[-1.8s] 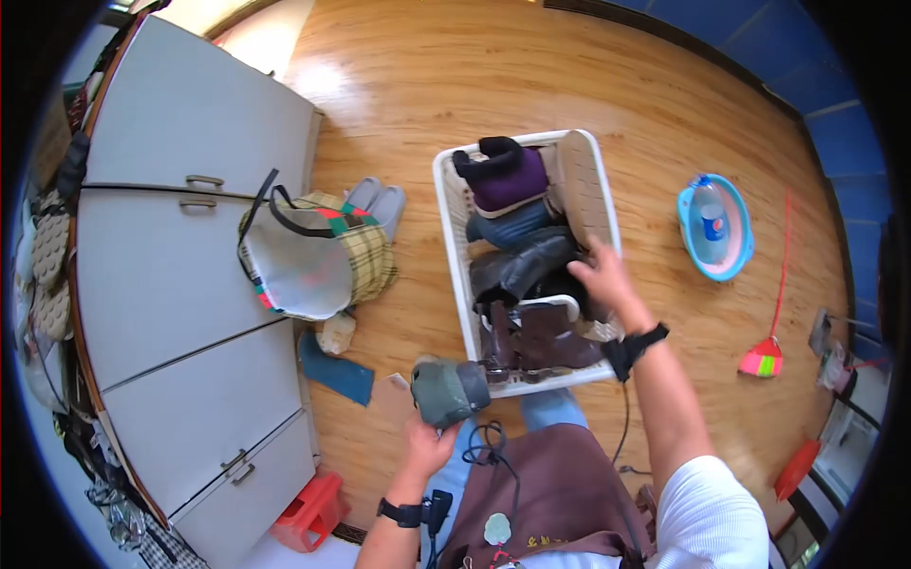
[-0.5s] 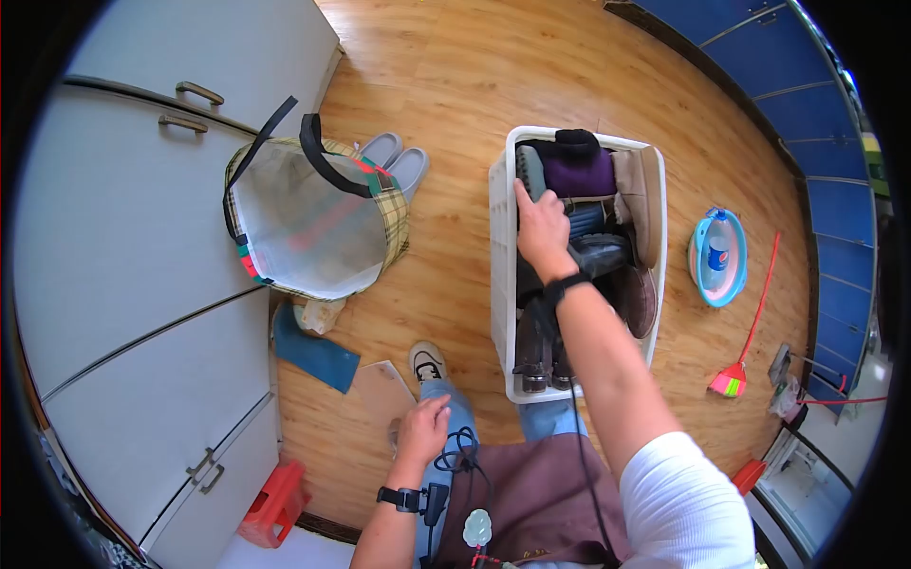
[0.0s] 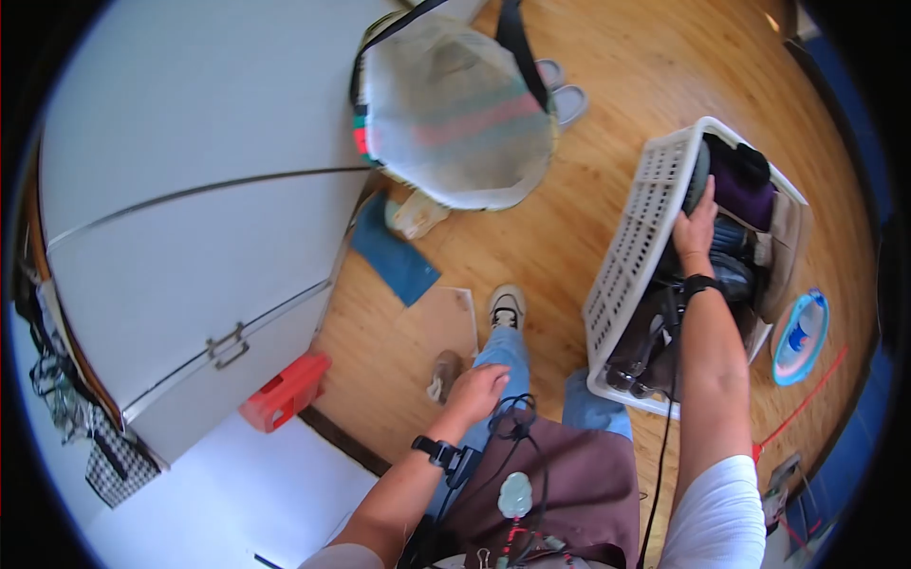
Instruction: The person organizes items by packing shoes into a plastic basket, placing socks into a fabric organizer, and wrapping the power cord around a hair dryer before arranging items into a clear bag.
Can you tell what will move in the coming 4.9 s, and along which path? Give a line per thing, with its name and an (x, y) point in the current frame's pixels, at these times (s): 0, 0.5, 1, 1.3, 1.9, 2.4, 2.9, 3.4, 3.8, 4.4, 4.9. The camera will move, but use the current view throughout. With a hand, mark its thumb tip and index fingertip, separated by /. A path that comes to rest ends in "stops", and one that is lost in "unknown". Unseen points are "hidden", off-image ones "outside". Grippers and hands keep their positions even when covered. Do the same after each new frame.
dark green sneaker: (696, 185) (688, 222) stops
tan suede boot: (444, 376) (444, 376) (441, 375) (453, 366) (495, 443) (706, 401) (716, 344) (719, 347) (774, 279) (730, 244) (736, 254)
left hand: (505, 377)/(506, 369) (476, 423)/(476, 416) (444, 391)/(431, 390) (454, 372)/(450, 376) (445, 458)/(462, 431) (643, 405)/(650, 396) (609, 426)/(609, 424) (593, 420)/(595, 418) (563, 423)/(565, 420) (584, 427)/(585, 423) (553, 430)/(555, 427)
right hand: (675, 203)/(714, 177) (622, 330)/(648, 294) (583, 351)/(585, 331) (586, 350)/(585, 334) (520, 497)/(537, 427) (684, 443)/(736, 412) (691, 372)/(735, 366) (708, 390)/(735, 371) (779, 310)/(788, 276) (738, 249)/(739, 226) (760, 266)/(763, 253)

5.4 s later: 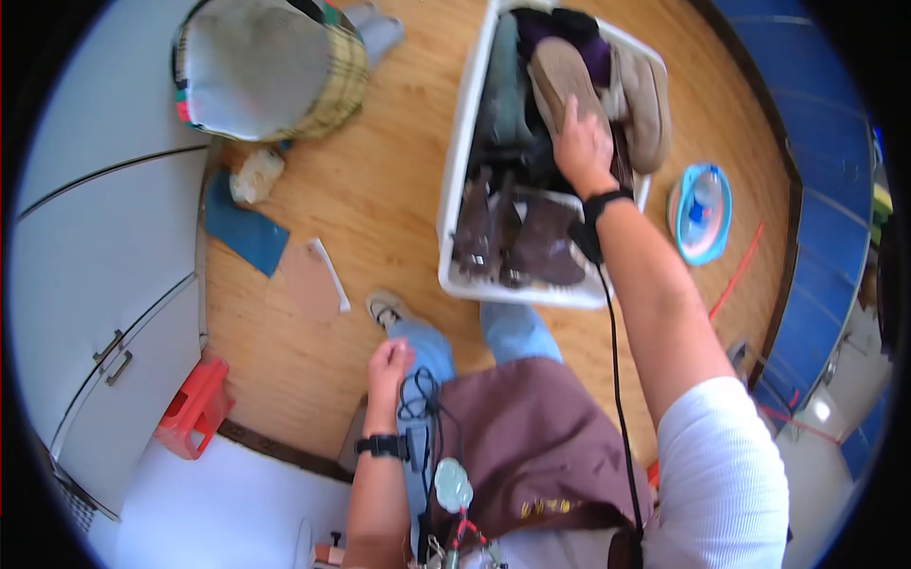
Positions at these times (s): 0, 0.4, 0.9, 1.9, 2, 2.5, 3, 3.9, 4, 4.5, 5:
tan suede boot: (568, 92) (581, 95) (668, 208) (563, 246) (557, 247) (551, 260) hidden hidden hidden hidden hidden
dark brown leather boot: (544, 245) (544, 245) (555, 242) (592, 319) (595, 313) (569, 218) (564, 225) (559, 239) (559, 239) hidden hidden
left hand: (405, 345)/(407, 343) (426, 341)/(429, 339) (538, 241)/(522, 221) (568, 338)/(545, 313) (571, 323)/(554, 296) (550, 182)/(539, 179) (545, 245)/(527, 207) (257, 401)/(250, 382) (220, 439)/(220, 421) (217, 487)/(225, 481) (157, 484)/(163, 478)
right hand: (561, 136)/(576, 100) (564, 144)/(606, 101) (641, 276)/(674, 230) (584, 274)/(567, 243) (583, 264)/(563, 242) (619, 280)/(622, 257) (589, 261)/(622, 275) (546, 344)/(548, 329) (532, 318)/(531, 308) (472, 309)/(477, 310) (338, 300)/(369, 284)

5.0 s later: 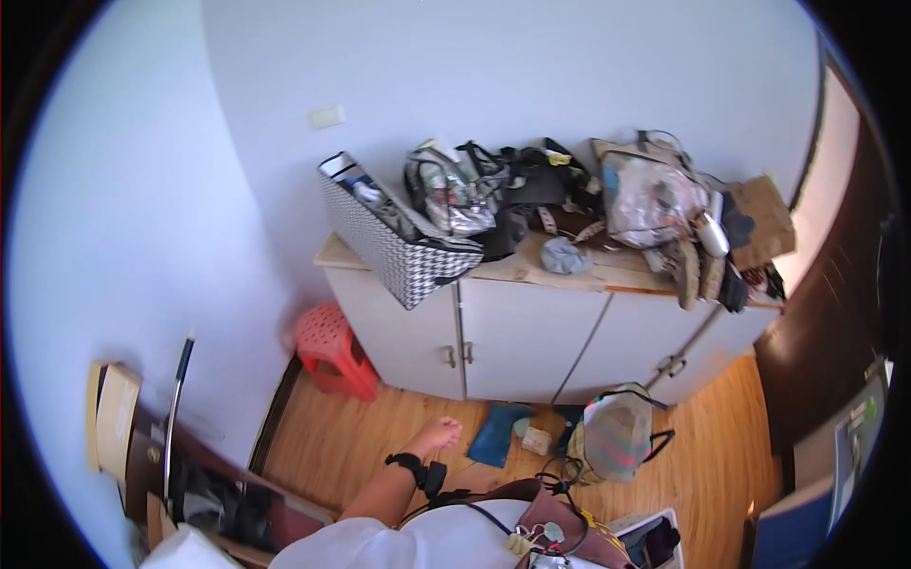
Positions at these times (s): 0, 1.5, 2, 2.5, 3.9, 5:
houndstooth fabric organizer: (394, 236) (367, 284) (379, 293) (355, 293) (315, 319) (299, 288)
bunch of colorful socks: hidden (340, 286) (340, 286) (340, 286) (340, 286) (325, 323)
left hand: (460, 426)/(460, 430) (320, 354)/(319, 330) (356, 381)/(346, 357) (297, 401)/(292, 380) (260, 365)/(259, 367) (309, 341)/(299, 334)
right hand: (594, 527)/(596, 532) (494, 338)/(493, 331) (371, 276)/(389, 244) (427, 270)/(419, 260) (341, 324)/(345, 326) (323, 310)/(342, 303)

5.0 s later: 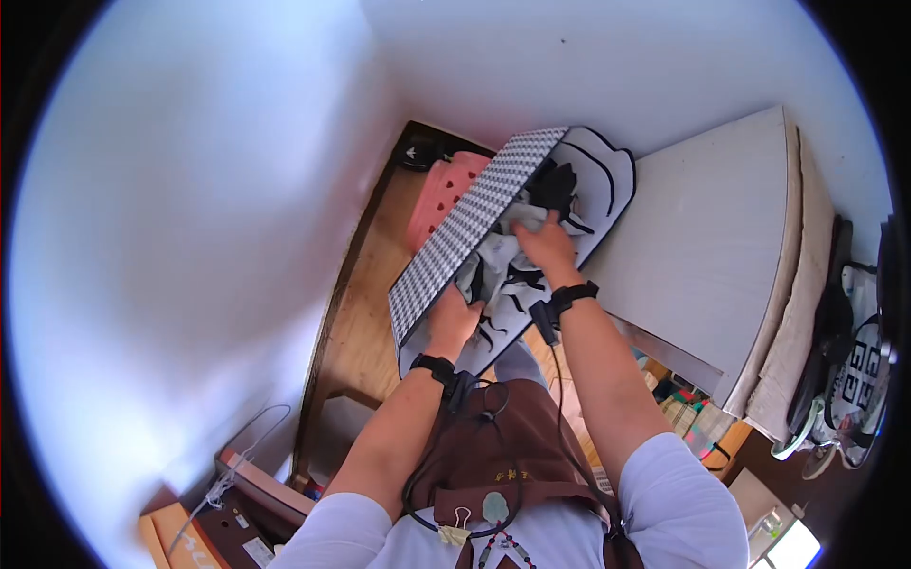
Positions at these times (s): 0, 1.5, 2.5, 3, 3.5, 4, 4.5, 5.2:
bunch of colorful socks: (510, 249) (459, 270) (454, 292) (449, 278) (478, 264) (470, 294) hidden hidden
left hand: (479, 303)/(449, 272) (440, 276)/(437, 249) (442, 315)/(441, 280) (434, 292)/(431, 259) (423, 287)/(421, 252) (434, 287)/(426, 248) (425, 329)/(422, 270) unknown
right hand: (516, 228)/(555, 212) (524, 169)/(540, 173) (494, 256)/(482, 225) (481, 236)/(469, 226) (542, 234)/(540, 220) (474, 319)/(469, 282) (453, 400)/(444, 356) unknown

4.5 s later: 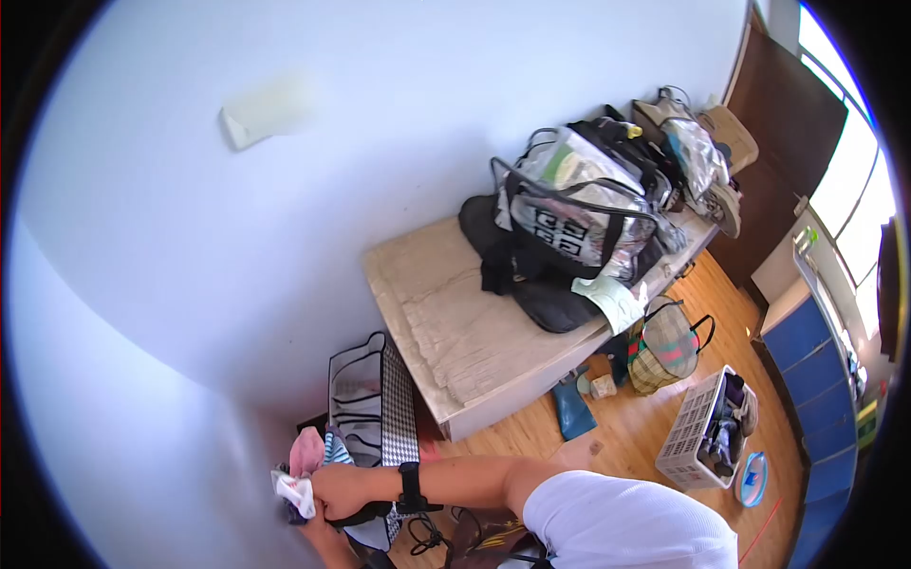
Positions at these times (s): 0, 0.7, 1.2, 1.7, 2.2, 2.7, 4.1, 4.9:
bunch of colorful socks: (310, 477) (284, 333) (428, 110) (442, 141) (365, 207) (368, 173) (422, 206) (406, 234)
clear plastic bag with black trim: (576, 211) (576, 211) (576, 211) (570, 220) (566, 226) (541, 213) stops
green and white tissue pack: (576, 164) (576, 164) (576, 164) (583, 173) (542, 157) (533, 140) (546, 158) (546, 158)
bunch of dark socks: (619, 142) (619, 142) (619, 142) (619, 142) (619, 142) (619, 142) (617, 127) (664, 153)
left hand: (311, 499)/(301, 484) (244, 358)/(225, 335) (398, 80)/(376, 74) (416, 123)/(392, 115) (321, 212)/(313, 205) (336, 178)/(328, 173) (415, 205)/(390, 202) (395, 249)/(367, 242)
right hand: (324, 509)/(311, 499) (516, 387)/(488, 327) (676, 222)/(675, 183) (652, 192)/(643, 147) (605, 182)/(595, 144) (579, 163)/(589, 160) (606, 140)/(608, 125) (650, 157)/(654, 127)

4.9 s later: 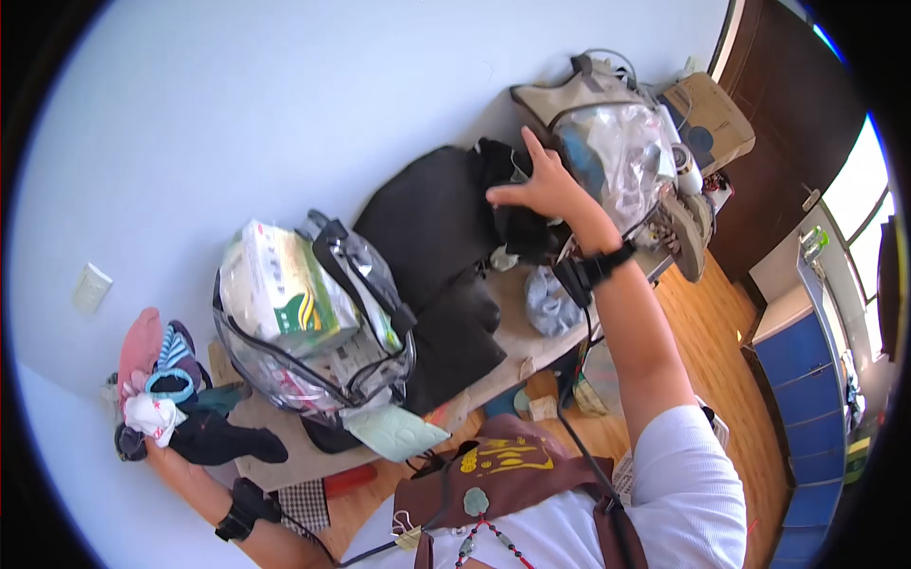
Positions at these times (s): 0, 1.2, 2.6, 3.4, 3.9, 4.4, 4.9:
bunch of colorful socks: (168, 395) (184, 405) (187, 516) (200, 536) (234, 461) (279, 477) (311, 479)
bunch of dark socks: (515, 199) (569, 312) (659, 291) (204, 436) (259, 426) (291, 425) (296, 417)
left hand: (148, 427)/(144, 413) (167, 433)/(162, 417) (176, 530)/(167, 514) (197, 538)/(183, 533) (233, 465)/(226, 455) (277, 486)/(272, 472) (306, 484)/(306, 479)
right hand: (499, 202)/(526, 139) (546, 323)/(535, 276) (669, 267)/(673, 238) (187, 439)/(190, 426) (246, 427)/(257, 422) (278, 419)/(290, 408) (274, 432)/(276, 411)

